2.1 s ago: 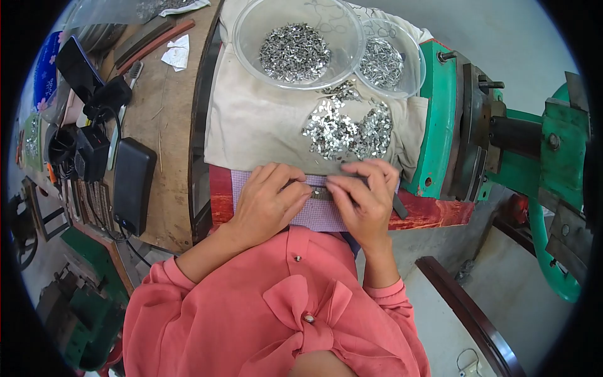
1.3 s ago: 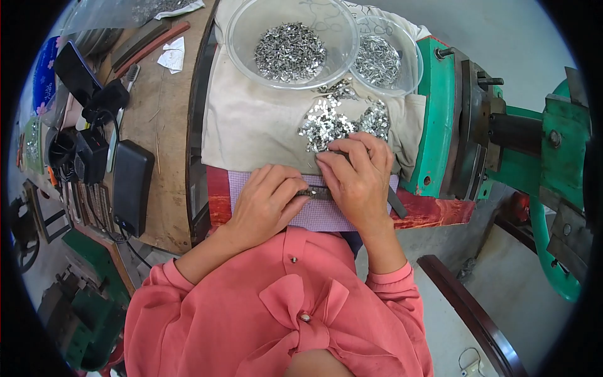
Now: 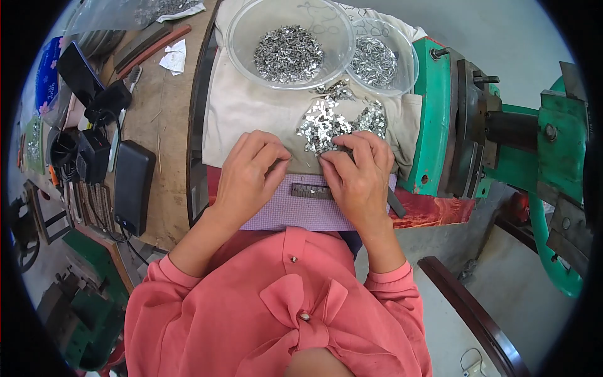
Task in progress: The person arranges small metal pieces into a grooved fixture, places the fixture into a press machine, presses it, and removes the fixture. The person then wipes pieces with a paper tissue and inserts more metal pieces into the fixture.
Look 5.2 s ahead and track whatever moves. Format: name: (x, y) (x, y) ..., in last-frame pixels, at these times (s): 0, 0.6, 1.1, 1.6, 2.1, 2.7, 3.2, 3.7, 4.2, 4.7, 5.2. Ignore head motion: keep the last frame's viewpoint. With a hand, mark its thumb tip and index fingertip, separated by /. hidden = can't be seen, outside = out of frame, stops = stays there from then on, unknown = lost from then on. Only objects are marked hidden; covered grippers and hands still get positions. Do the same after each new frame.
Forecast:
left hand: (282, 167)/(281, 159) (289, 183)/(297, 177) (284, 174)/(283, 167) (296, 198)/(296, 189) (302, 197)/(301, 189) (306, 161)/(308, 152) (292, 162)/(294, 156) (286, 168)/(288, 163) (298, 198)/(302, 192) (295, 200)/(293, 190) (289, 196)/(289, 190)
right hand: (326, 164)/(329, 156) (335, 198)/(338, 192) (327, 169)/(329, 159) (326, 181)/(331, 176) (326, 198)/(330, 192) (329, 167)/(331, 160) (341, 189)/(347, 184) (334, 200)/(339, 192) (332, 190)/(335, 185) (327, 164)/(334, 160) (345, 184)/(349, 179)

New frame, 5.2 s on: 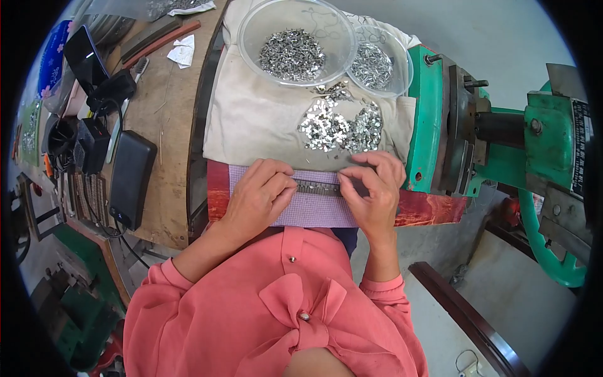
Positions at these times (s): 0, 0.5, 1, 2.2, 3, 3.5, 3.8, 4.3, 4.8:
left hand: (289, 191)/(289, 184) (311, 192)/(313, 184) (302, 198)/(302, 180) (298, 168)/(299, 156) (281, 159)/(279, 154) (304, 187)/(306, 182) (321, 195)/(321, 188) (287, 168)/(287, 160) (287, 160)/(287, 154)
right hand: (343, 180)/(347, 175) (338, 175)/(342, 171) (325, 169)/(325, 161) (332, 179)/(336, 172) (327, 157)/(328, 150) (346, 194)/(349, 190) (342, 196)/(346, 190) (339, 164)/(346, 158) (344, 164)/(347, 157)

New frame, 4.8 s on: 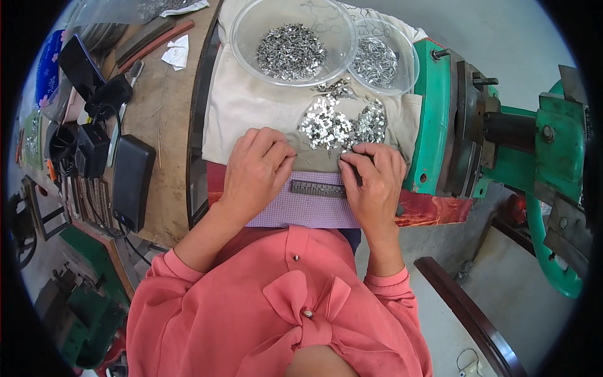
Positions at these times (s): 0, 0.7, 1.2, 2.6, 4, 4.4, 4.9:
dark grooved metal fixture: (318, 189) (318, 189) (318, 189) (337, 191) (334, 192) (332, 191) (326, 192)
left hand: (287, 161)/(286, 155) (288, 157)/(290, 151) (299, 184)/(299, 179) (325, 202)/(328, 188) (318, 198)/(320, 190) (317, 196)/(318, 188) (318, 202)/(319, 188)
right hand: (346, 165)/(349, 158) (351, 199)/(355, 193) (343, 167)/(346, 160) (361, 193)/(366, 189) (355, 201)/(358, 195) (354, 201)/(356, 195) (337, 195)/(340, 188)

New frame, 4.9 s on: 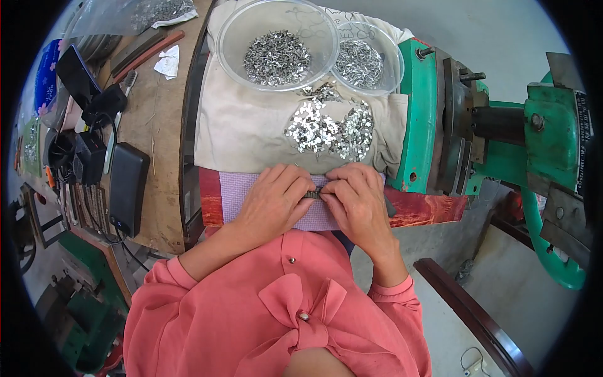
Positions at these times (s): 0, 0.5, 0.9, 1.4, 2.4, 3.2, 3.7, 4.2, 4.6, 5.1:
dark grooved metal fixture: (314, 193) (312, 192) (303, 179) (300, 177) (305, 177) stops
thin silver metal strip: hidden hidden hidden hidden hidden hidden hidden hidden (362, 39) (337, 174)
left hand: (307, 204)/(308, 190) (293, 201)/(298, 185) (278, 189)/(276, 170) (273, 190)/(275, 168) (272, 186)/(275, 168) (267, 185)/(268, 172) stops
right hand: (326, 196)/(328, 190) (321, 162)/(317, 154) (326, 163)/(326, 157) (328, 167)/(329, 158) (377, 67)/(380, 63) (353, 46)/(355, 43) (353, 50)/(357, 46) (352, 50)/(355, 46) (370, 46)/(371, 42) (348, 182)/(352, 174)

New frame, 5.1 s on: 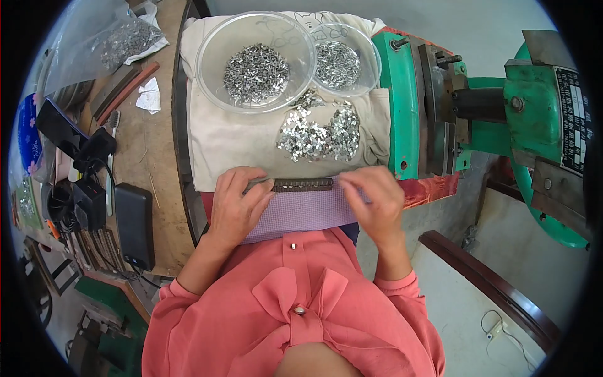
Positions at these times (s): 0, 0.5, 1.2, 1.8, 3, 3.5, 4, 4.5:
dark grooved metal fixture: (302, 184) (292, 186) (301, 188) (297, 185) (301, 185) (310, 190) stops
left hand: (268, 196)/(268, 184) (268, 196)/(266, 183) (285, 191)/(281, 187) (287, 193)/(280, 183) (285, 188)/(278, 174) (283, 187)/(279, 177) (284, 191)/(284, 188) (347, 87)/(352, 68)
right hand: (344, 182)/(346, 175) (313, 193)/(311, 187) (310, 167)/(310, 163) (313, 192)/(313, 185) (344, 59)/(346, 55) (338, 56)/(339, 56) (338, 65)/(339, 61) (355, 72)/(348, 69)

